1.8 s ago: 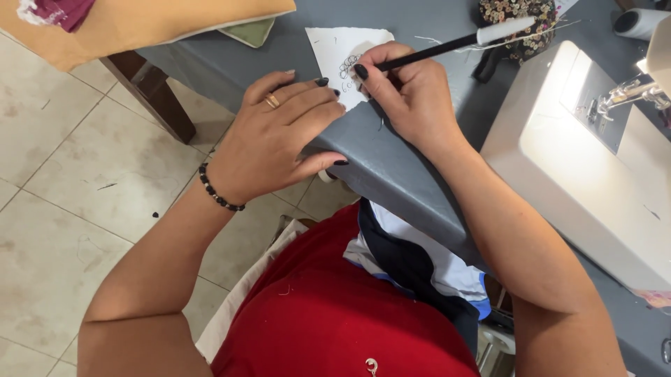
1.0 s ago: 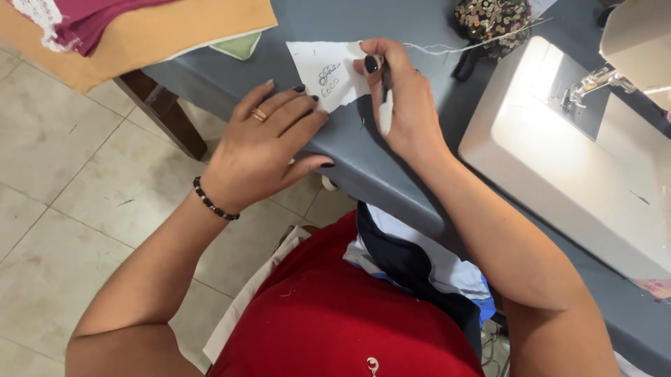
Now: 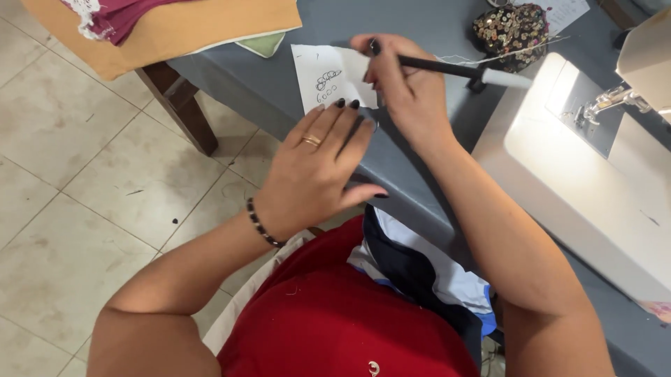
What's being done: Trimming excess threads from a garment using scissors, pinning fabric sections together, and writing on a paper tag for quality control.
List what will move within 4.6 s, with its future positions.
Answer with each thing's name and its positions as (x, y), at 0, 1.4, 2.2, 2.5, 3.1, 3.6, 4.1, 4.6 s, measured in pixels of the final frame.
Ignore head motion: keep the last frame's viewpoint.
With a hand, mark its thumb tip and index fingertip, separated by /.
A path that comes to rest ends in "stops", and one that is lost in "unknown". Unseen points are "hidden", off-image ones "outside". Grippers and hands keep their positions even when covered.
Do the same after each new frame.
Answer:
black pen with white cap: (446, 68) (413, 70) (403, 77) (403, 77) (412, 63) (422, 58) (419, 61) (422, 52)
left hand: (388, 192)/(364, 125) (360, 178)/(356, 128) (357, 173)/(355, 131) stops
right hand: (377, 47)/(357, 46) (346, 88)/(337, 85) (336, 98)/(330, 97) (339, 100)/(332, 101) (341, 90)/(342, 93) (352, 77)/(351, 84) (351, 81)/(349, 87) (357, 75)/(354, 83)

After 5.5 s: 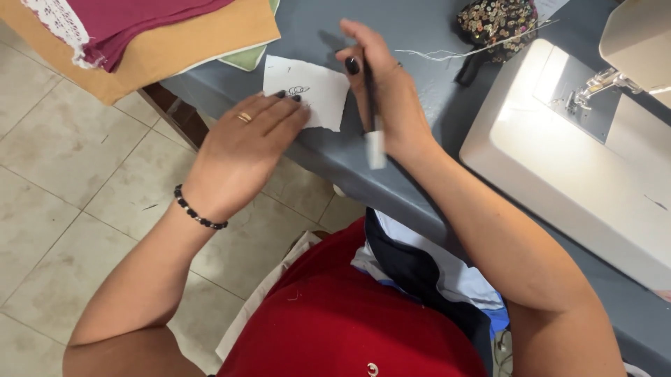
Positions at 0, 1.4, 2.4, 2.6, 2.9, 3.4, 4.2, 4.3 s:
black pen with white cap: (370, 99) (383, 29) (378, 24) (385, 26) (382, 29) (375, 31) (368, 32) (369, 35)
small white paper tag: (306, 90) (290, 54) (282, 55) stops
left hand: (282, 131)/(306, 114) (339, 148)/(318, 90) stops
right hand: (353, 66)/(343, 30) (330, 33)/(327, 33) (330, 42)/(328, 38) (333, 40)/(331, 41) (326, 42)/(323, 44) (322, 47)/(323, 47) (322, 53)/(321, 50) (323, 53)/(322, 50)

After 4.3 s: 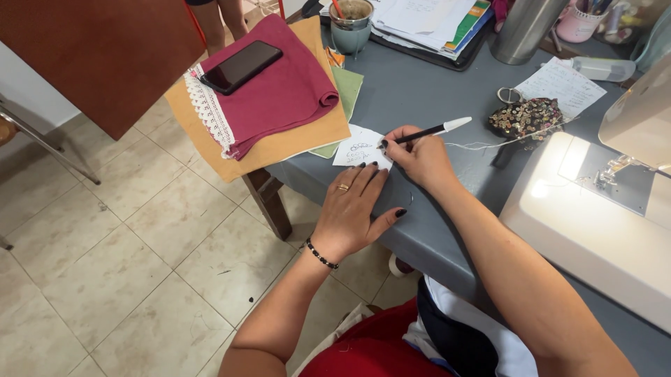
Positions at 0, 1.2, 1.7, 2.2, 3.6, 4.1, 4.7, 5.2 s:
black pen with white cap: (425, 133) (428, 133) (429, 130) (439, 126) (416, 96) (455, 136) stops
small white paper tag: (362, 149) (362, 150) (363, 150) (363, 149) (378, 137) hidden hidden hidden
blue, white and black garment: (467, 333) (467, 333) (467, 333) (467, 333) (467, 333) (467, 333) (467, 333) outside
left hand: (401, 212)/(384, 171) (401, 213)/(384, 170) (401, 212)/(384, 173) (401, 208)/(384, 174) (351, 156)/(365, 153) unknown
right hand: (389, 146)/(388, 144) (390, 146)/(390, 146) (391, 145)/(392, 146) (397, 139)/(396, 145) (411, 118)/(442, 110) outside/(496, 372) outside outside

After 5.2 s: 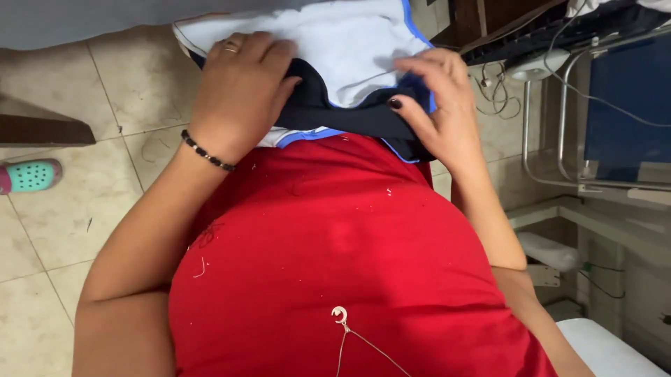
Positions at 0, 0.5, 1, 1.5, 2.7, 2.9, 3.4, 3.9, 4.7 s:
blue, white and black garment: (335, 79) (334, 68) (399, 77) (345, 95) (354, 112) (350, 97) (337, 116) (342, 100) (354, 85)
left hand: (290, 81)/(286, 50) (252, 80)/(249, 64) (268, 164)/(235, 154) (244, 120)/(238, 96) (269, 160)/(265, 172) (264, 143)/(267, 146) (254, 151)/(265, 164) (270, 150)/(242, 170) (264, 122)/(269, 137)
right hand: (393, 97)/(397, 71) (417, 100)/(418, 101) (535, 19)/(530, 10) (480, 78)/(479, 84) (358, 144)/(358, 141) (355, 144)/(346, 143) (298, 85)/(300, 91) (337, 123)/(338, 119) (299, 120)/(299, 117)

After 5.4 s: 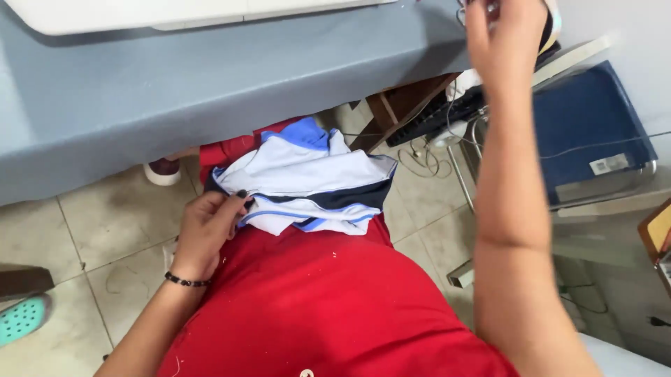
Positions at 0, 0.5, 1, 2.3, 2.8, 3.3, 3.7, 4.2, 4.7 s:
blue, white and black garment: (306, 180) (298, 189) (272, 194) (279, 176) (286, 177) (287, 181) (283, 175) (326, 154) (310, 188)
metal scissors: (477, 10) hidden hidden (329, 181) hidden hidden hidden hidden hidden
left hand: (243, 196)/(241, 213) (255, 203)/(252, 218) (258, 200)/(263, 211) (261, 199)/(254, 220) (198, 220)/(192, 238) (207, 200)/(212, 183) (44, 197)/(43, 182) (293, 210)/(271, 185) (237, 173)/(246, 170)

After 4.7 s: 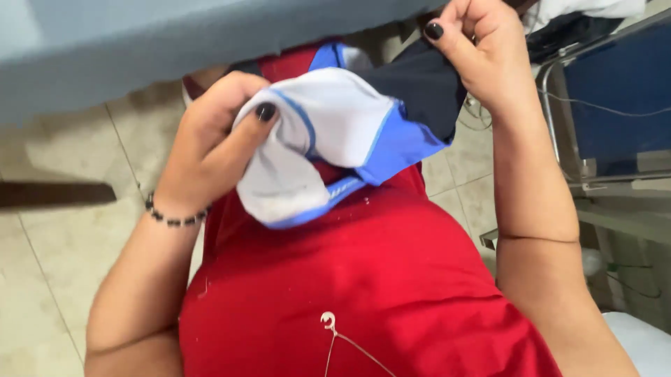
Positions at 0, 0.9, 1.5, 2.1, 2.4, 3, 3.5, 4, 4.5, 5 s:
blue, white and black garment: (346, 131) (309, 123) (319, 111) (352, 125) (357, 115) (291, 117) (364, 115) (390, 123) (350, 123) (347, 115)
left hand: (263, 107)/(274, 104) (240, 174)/(246, 143) (297, 123)/(301, 107) (278, 116)/(287, 128) (232, 147)/(232, 124) (238, 109)/(248, 88) (337, 198)/(327, 104) (353, 116)/(342, 86) (300, 121)/(326, 116) (311, 149)/(312, 103)
right hand: (431, 25)/(444, 34) (424, 73)/(420, 72) (341, 133)/(330, 94) (453, 65)/(473, 79) (480, 58)/(492, 63) (383, 128)/(379, 56) (450, 41)/(449, 42) (531, 122)/(499, 104) (426, 124)/(426, 100) (378, 119)/(384, 129)

